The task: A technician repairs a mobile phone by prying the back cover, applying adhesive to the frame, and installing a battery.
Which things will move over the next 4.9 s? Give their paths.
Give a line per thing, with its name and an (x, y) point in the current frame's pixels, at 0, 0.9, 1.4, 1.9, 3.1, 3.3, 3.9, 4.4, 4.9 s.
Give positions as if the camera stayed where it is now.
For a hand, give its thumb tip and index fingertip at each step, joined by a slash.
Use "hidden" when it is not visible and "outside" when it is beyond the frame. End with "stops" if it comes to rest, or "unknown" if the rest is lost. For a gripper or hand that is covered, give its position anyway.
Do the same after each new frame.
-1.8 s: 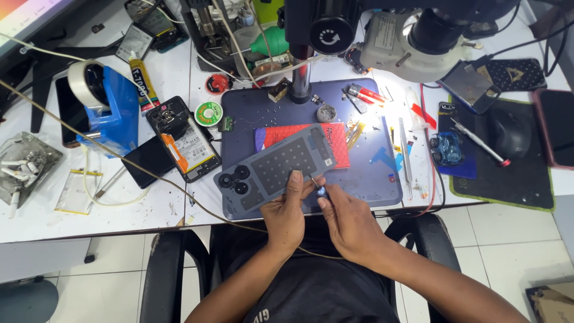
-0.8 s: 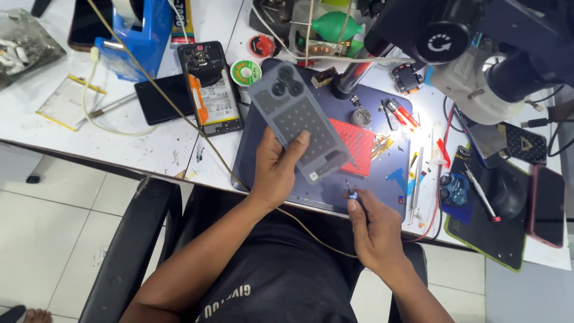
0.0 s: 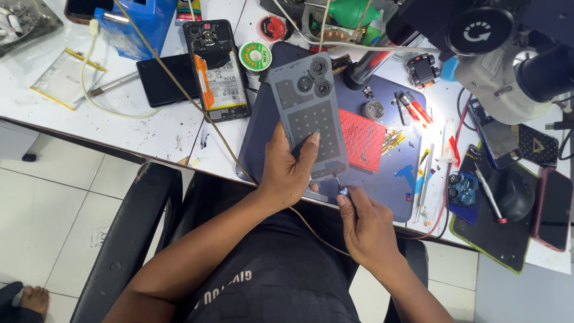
grey phone back cover: (309, 117) (324, 115) (404, 184) (437, 170) (403, 129) (404, 133) (414, 120) (426, 113) (433, 135)
blue corded rotary pen tool: (350, 208) (351, 207) (404, 221) (401, 220) (358, 209) (353, 212) (355, 213) (363, 207) (361, 205)
left hand: (316, 138)/(311, 123) (318, 140)/(311, 125) (344, 192)/(358, 171) (341, 180)/(349, 161) (340, 141)/(327, 151) (340, 142)/(321, 157) (332, 133)/(328, 140) (335, 136)/(321, 118) (345, 148)/(350, 146)
right hand: (342, 199)/(342, 196) (346, 196)/(347, 195) (399, 193)/(395, 181) (407, 184)/(406, 190) (347, 201)/(349, 193) (343, 204)/(345, 199) (346, 203)/(347, 190) (357, 198)/(353, 193) (356, 196)/(349, 184)

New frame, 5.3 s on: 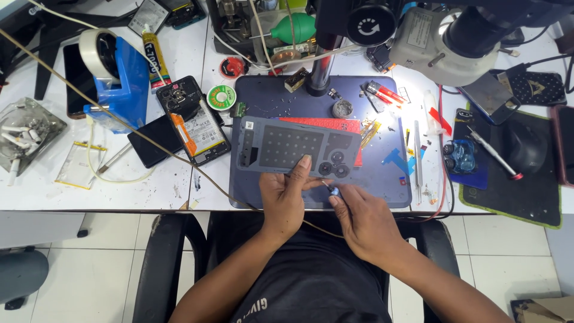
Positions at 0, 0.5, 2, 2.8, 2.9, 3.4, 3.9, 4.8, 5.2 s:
grey phone back cover: (299, 148) (302, 151) (235, 188) (235, 188) (235, 188) (290, 164) (318, 146) (418, 125) (418, 125)
blue corded rotary pen tool: (345, 206) (346, 207) (385, 195) (297, 182) (274, 160) (245, 132) stops
opened phone with exposed battery: (194, 121) (194, 121) (194, 121) (193, 116) (193, 114) (171, 121) (203, 117) (320, 152) (303, 149)
left hand: (307, 161)/(294, 136) (306, 160)/(312, 154) (374, 234)/(359, 234) (219, 127)/(160, 109) (223, 130)/(161, 104) (194, 135)/(138, 101) (215, 136)/(182, 95) (343, 177)/(289, 115) (326, 167)/(292, 130)
right hand: (332, 194)/(329, 190) (336, 199)/(330, 188) (399, 191)/(390, 179) (269, 148)/(280, 123) (251, 126)/(267, 94) (269, 147)/(300, 106) (331, 148)/(334, 105) (365, 169)/(361, 163) (356, 175)/(368, 135)

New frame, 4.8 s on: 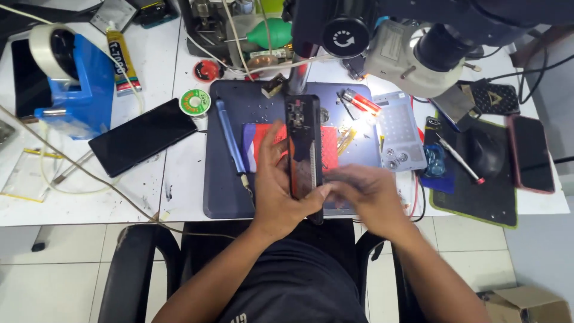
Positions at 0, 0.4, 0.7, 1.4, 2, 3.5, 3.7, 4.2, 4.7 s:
blue corded rotary pen tool: (231, 137) (231, 137) (231, 137) (150, 83) (173, 98) stops
opened phone with exposed battery: (305, 159) (286, 156) (315, 137) (293, 172) (296, 173) (300, 173) (300, 173) (300, 173) (306, 174)
T-7000 glue tube: (122, 63) (122, 63) (122, 63) (122, 63) (117, 55) (309, 205) (312, 208) (332, 167) (385, 159)
left hand: (328, 185)/(274, 122) (312, 175)/(277, 137) (262, 161)/(242, 141) (132, 127)/(112, 97) (145, 49)/(125, 52) (287, 176)/(280, 180) (280, 180)/(299, 185) (126, 104)/(113, 98) (272, 208)/(259, 139)
right hand: (349, 176)/(344, 170) (340, 182)/(352, 143) (325, 187)/(334, 125) (308, 207)/(295, 149) (295, 208)/(292, 147) (300, 218)/(316, 186) (298, 225)/(302, 191) (340, 200)/(344, 150) (389, 126)/(373, 144)

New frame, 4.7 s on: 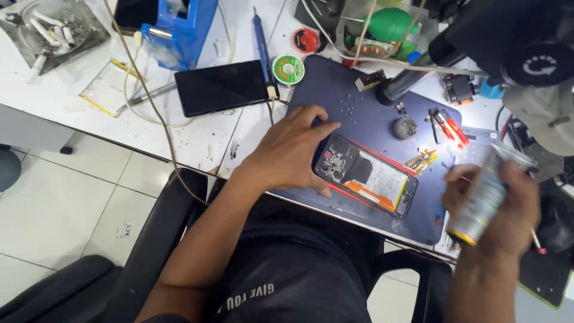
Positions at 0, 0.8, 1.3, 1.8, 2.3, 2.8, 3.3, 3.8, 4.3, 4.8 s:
T-7000 glue tube: (485, 195) (381, 137) (380, 139) (388, 132) (389, 132) (388, 132) (396, 127) (401, 125) (403, 124) (408, 122)
left hand: (327, 200)/(336, 127) (334, 195)/(348, 134) stops
right hand: (496, 161)/(465, 173) (389, 114)/(364, 127) (386, 115)/(362, 128) (396, 110)/(369, 123) (403, 108)/(375, 122) (402, 107)/(373, 120) (420, 106)/(389, 117) (424, 105)/(393, 114) (426, 103)/(394, 113) (427, 100)/(395, 109)

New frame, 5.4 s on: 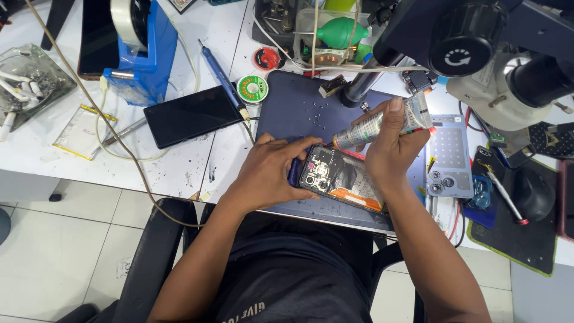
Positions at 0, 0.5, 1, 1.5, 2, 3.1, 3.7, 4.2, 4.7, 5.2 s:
T-7000 glue tube: (381, 124) (388, 126) (400, 131) (415, 138) (437, 148) (469, 171) (469, 180) (462, 190) (463, 200) (462, 202)
right hand: (395, 104)/(366, 115) (407, 112)/(379, 124) (420, 116)/(393, 132) (434, 127)/(409, 145) (454, 128)/(418, 148) (494, 154)/(451, 164) (492, 160)/(448, 169) (484, 172)/(444, 180) (480, 180)/(439, 187) (483, 183)/(443, 187)

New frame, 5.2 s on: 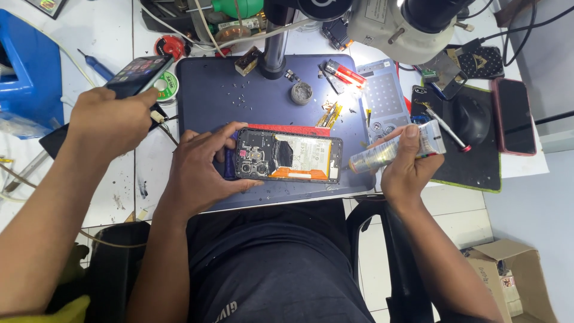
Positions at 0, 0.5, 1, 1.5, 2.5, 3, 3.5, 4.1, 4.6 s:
opened phone with exposed battery: (289, 156) (288, 156) (287, 157) (281, 157) (260, 151) (277, 150) (277, 149) (274, 161) (278, 161)
T-7000 glue tube: (396, 150) (393, 161) (381, 161) (390, 136) (385, 139) (385, 140) (368, 126) (299, 147) (306, 144)
flat red and purple packet: (279, 145) (279, 145) (279, 145) (272, 151) (283, 161) (278, 164) (269, 146) (254, 141) (254, 141)
left hand: (256, 186)/(244, 126) (256, 187)/(244, 125) (256, 185)/(244, 126) (262, 192)/(248, 120) (262, 63)/(277, 102) (315, 104)/(301, 115) (248, 186)/(234, 133) (249, 191)/(229, 145) (247, 192)/(231, 144)
right hand: (410, 126)/(379, 140) (405, 139)/(377, 151) (393, 136)/(370, 146) (416, 103)/(383, 126) (403, 110)/(374, 127) (405, 111)/(375, 127) (373, 114)/(355, 116) (292, 128)/(287, 133) (294, 126)/(283, 135)

